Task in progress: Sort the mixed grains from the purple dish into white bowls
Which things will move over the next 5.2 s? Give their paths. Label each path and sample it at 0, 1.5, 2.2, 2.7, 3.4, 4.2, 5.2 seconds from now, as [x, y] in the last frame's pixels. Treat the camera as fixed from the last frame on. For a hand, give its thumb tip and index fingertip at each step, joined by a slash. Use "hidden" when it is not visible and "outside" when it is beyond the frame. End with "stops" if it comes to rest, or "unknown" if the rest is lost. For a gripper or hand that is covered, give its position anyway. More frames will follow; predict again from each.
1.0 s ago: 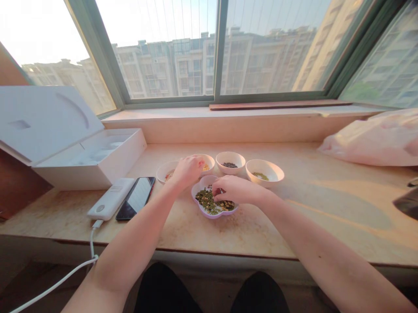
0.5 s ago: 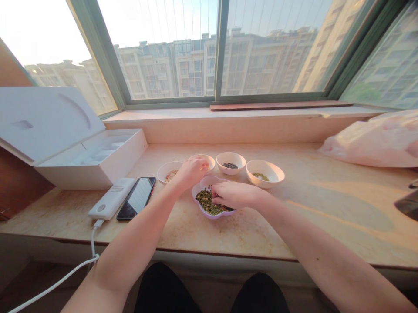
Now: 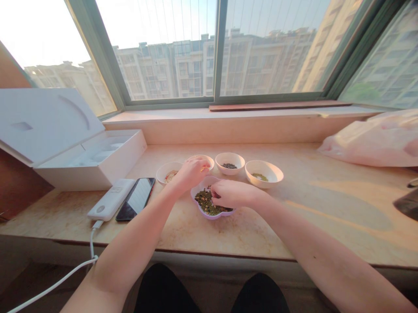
left hand: [207, 169]/[209, 174] [175, 169]/[180, 170] [184, 161]/[186, 164] [194, 163]/[196, 167] [203, 168]/[204, 175] [210, 179]/[212, 186] [209, 177]/[206, 186]
right hand: [213, 202]/[221, 205] [206, 214]/[195, 196] [208, 200]/[208, 206] [208, 196]/[202, 201] [213, 195]/[205, 199] [213, 204]/[211, 208] [218, 195]/[211, 198]

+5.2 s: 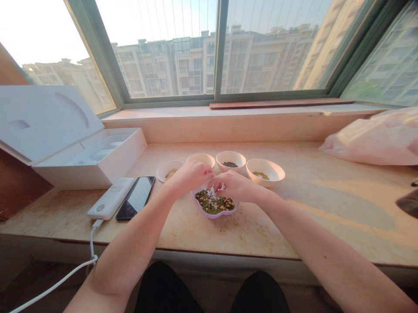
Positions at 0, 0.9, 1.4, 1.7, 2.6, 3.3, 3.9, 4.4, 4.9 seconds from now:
left hand: [209, 175]/[207, 184] [206, 194]/[216, 200] [208, 192]/[219, 197] [210, 182]/[228, 179] [218, 209]/[226, 196] [215, 199]/[215, 203] [219, 183]/[220, 186] [221, 171]/[220, 175] [207, 185]/[213, 193]
right hand: [219, 193]/[211, 197] [260, 169]/[255, 168] [259, 174]/[255, 172] [240, 164]/[239, 166] [247, 161]/[244, 164] [258, 172]/[258, 172] [235, 169]/[234, 169] [219, 171]/[223, 179] [252, 166]/[250, 168]

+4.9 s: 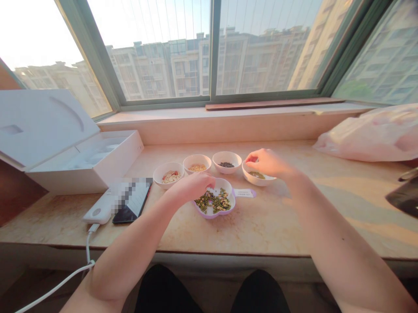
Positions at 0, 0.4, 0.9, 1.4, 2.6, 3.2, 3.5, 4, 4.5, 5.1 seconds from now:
left hand: [204, 186]/[210, 193] [202, 190]/[210, 198] [205, 186]/[213, 192] [216, 165]/[210, 157] unknown
right hand: [248, 166]/[246, 167] [257, 170]/[255, 174] [257, 166]/[253, 168] [222, 163]/[219, 164] [227, 164]/[225, 166] [215, 165]/[216, 173] [212, 167]/[215, 177] [222, 162]/[222, 166] [228, 163]/[225, 165] [226, 164]/[224, 166]

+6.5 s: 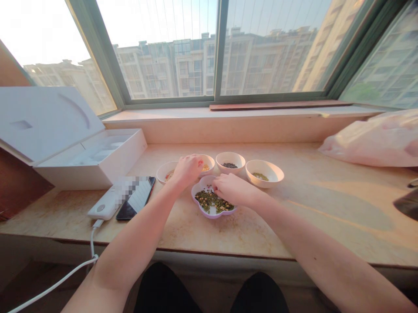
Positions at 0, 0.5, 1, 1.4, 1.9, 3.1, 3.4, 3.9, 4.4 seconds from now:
left hand: [200, 163]/[202, 168] [208, 167]/[209, 175] [214, 167]/[215, 175] [224, 167]/[223, 175] [210, 161]/[209, 167] [205, 171]/[211, 173] [207, 204]/[209, 200] [206, 192]/[214, 200] [212, 178]/[228, 175]
right hand: [217, 189]/[220, 197] [222, 194]/[222, 201] [218, 180]/[221, 187] [220, 168]/[220, 173] [215, 178]/[214, 183] [224, 163]/[224, 170] [231, 158]/[231, 162] [228, 161]/[227, 162] [225, 166]/[221, 168]

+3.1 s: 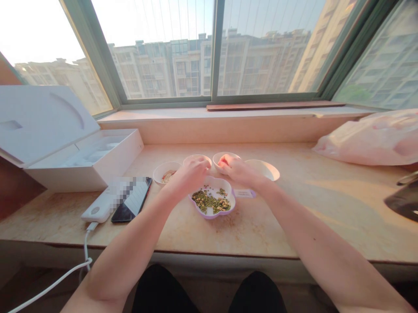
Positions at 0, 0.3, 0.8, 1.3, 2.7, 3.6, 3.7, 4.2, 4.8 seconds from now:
left hand: [202, 171]/[208, 173] [204, 204]/[206, 200] [203, 193]/[211, 200] [208, 178]/[225, 175] [197, 168]/[200, 173] [212, 168]/[218, 168] [214, 167]/[217, 168] [196, 164]/[199, 170] [197, 168]/[197, 176]
right hand: [220, 163]/[221, 170] [228, 158]/[227, 162] [225, 161]/[224, 162] [222, 166]/[218, 168] [200, 199]/[197, 205] [211, 163]/[213, 173] [211, 163]/[214, 173] [200, 202]/[199, 203] [201, 199]/[197, 203]

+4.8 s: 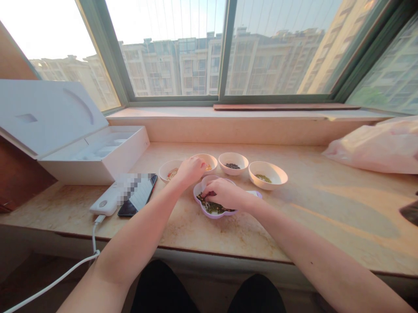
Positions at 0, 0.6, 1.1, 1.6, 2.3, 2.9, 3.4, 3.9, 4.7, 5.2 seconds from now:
mixed grains: [213, 206] [216, 201] [216, 201] [213, 205] [215, 205] [216, 202] [222, 202] [223, 203] [218, 202] [218, 202]
left hand: [202, 167]/[202, 175] [213, 158]/[214, 168] [221, 166]/[222, 169] [202, 165]/[206, 171] [208, 170]/[208, 173] [208, 174]/[208, 182] [219, 203]/[216, 198] [211, 200]/[217, 205] [216, 187]/[230, 183] [220, 172]/[220, 156]
right hand: [206, 199]/[201, 202] [211, 173]/[216, 170] [219, 163]/[221, 162] [215, 198]/[206, 203] [215, 198]/[209, 203] [222, 172]/[217, 172] [232, 162]/[225, 162] [226, 165]/[224, 165] [228, 164]/[225, 164] [217, 172]/[214, 172]

